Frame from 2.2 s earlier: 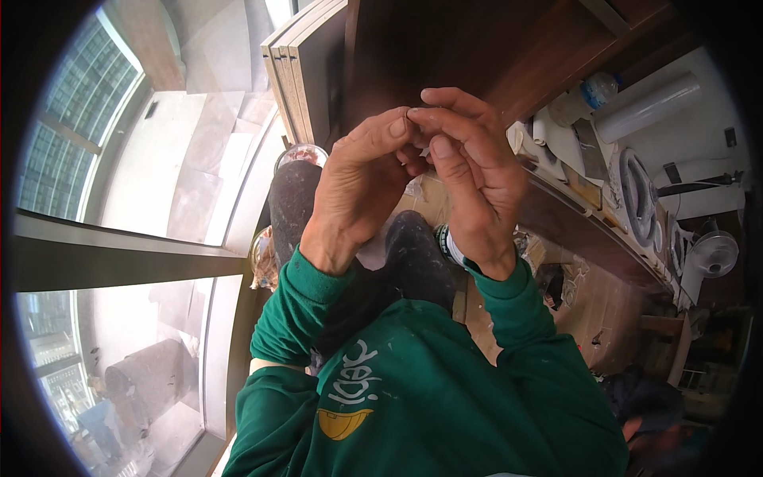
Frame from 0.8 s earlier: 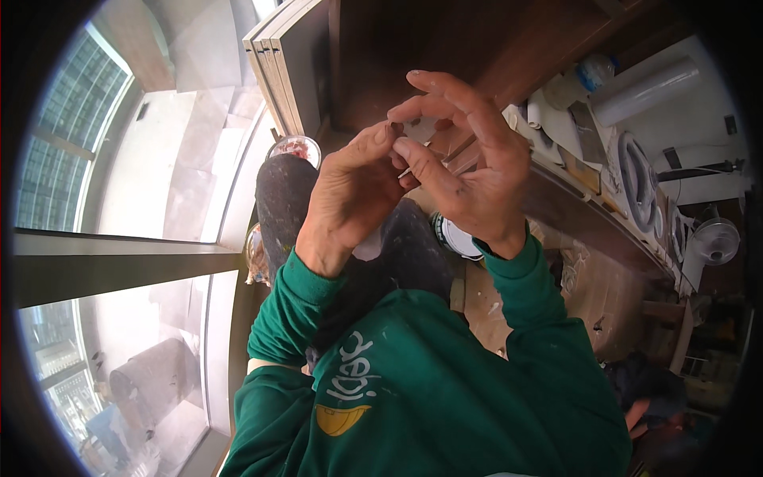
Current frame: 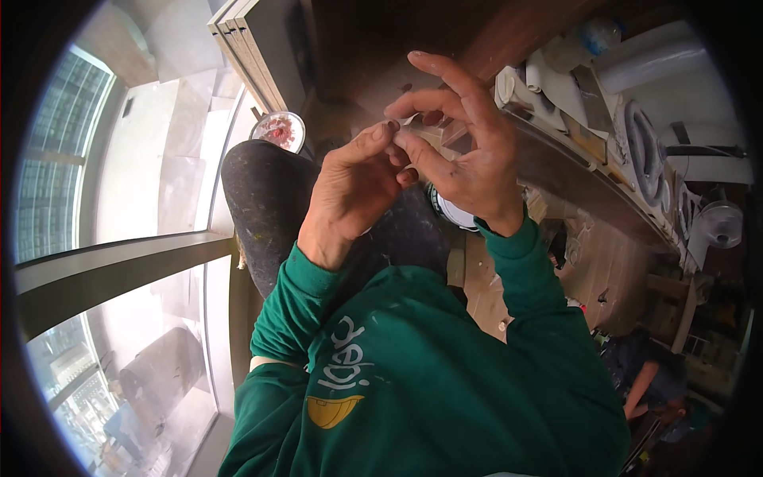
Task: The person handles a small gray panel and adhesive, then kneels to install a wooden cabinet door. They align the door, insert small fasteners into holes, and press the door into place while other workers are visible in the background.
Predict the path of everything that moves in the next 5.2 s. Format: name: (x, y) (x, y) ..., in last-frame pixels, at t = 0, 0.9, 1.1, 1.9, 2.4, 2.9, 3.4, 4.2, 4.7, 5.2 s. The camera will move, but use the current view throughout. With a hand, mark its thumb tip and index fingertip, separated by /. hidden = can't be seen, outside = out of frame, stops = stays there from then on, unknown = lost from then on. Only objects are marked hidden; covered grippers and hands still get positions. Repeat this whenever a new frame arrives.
tiny gray scraper blade: (395, 124) (414, 110) (418, 102) (399, 102) stops
left hand: (377, 125)/(391, 128) (310, 150)/(346, 148) (255, 222)/(250, 202) (273, 237)/(248, 230) (277, 235)/(253, 231) (278, 231)/(256, 224) (278, 228)/(258, 219) (276, 229)/(256, 227) (275, 231)/(255, 232) (273, 239)/(252, 239)
right hand: (409, 135)/(420, 57) (424, 112)/(422, 65) (422, 103)/(418, 76) (394, 104)/(389, 89) stops

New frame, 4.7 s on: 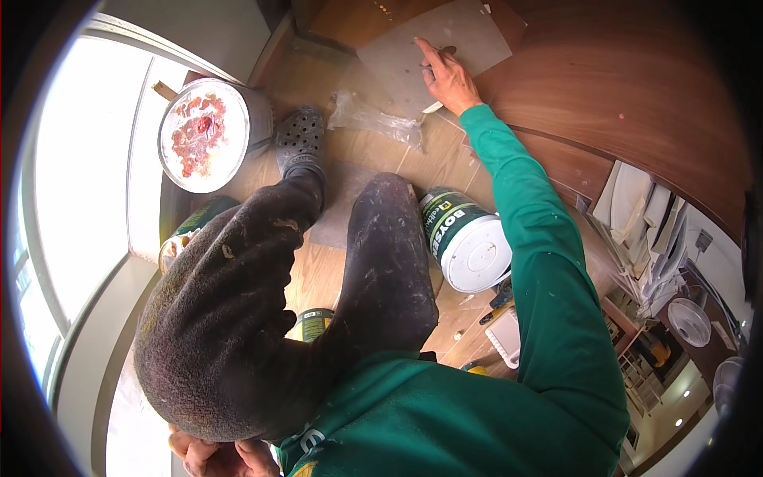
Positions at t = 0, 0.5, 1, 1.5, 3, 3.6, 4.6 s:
tiny gray scraper blade: (426, 66) (425, 66) (425, 65) (421, 68) (428, 70) (436, 52) hidden
left hand: (232, 430)/(207, 434) (230, 428)/(205, 433) (230, 429)/(207, 432) (229, 431)/(203, 429) (230, 432)/(208, 432) (231, 437)/(204, 431) (345, 42)/(345, 42)
right hand: (430, 70)/(419, 40) (428, 67)/(418, 41) (431, 69)/(420, 39) (425, 72)/(413, 42) (425, 76)/(422, 42) (437, 67)/(441, 37) (451, 80)/(465, 62)

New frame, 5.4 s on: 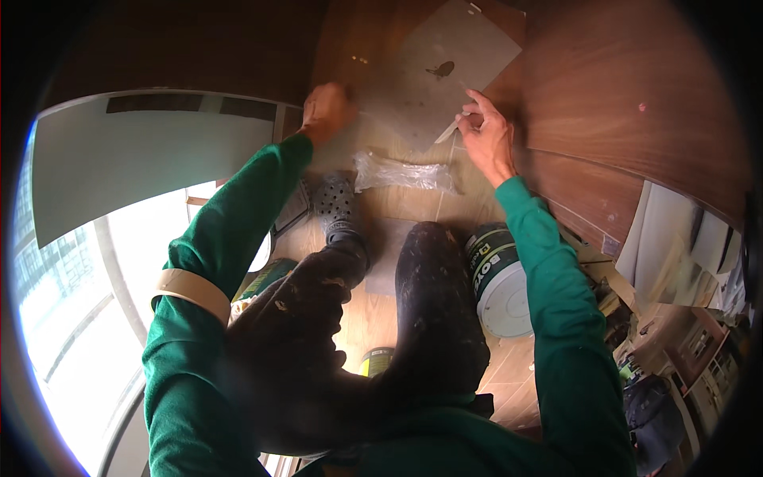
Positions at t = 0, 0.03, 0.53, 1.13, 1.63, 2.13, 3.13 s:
left hand: (355, 102)/(355, 90) (353, 100)/(353, 89) (364, 112)/(368, 108) (361, 79)/(353, 75) (377, 74)/(385, 63) (378, 79)/(387, 72) (368, 68)/(368, 62)
right hand: (461, 118)/(470, 92) (460, 118)/(471, 92) (466, 123)/(483, 95) (472, 124)/(487, 96) (475, 122)/(490, 94) stops

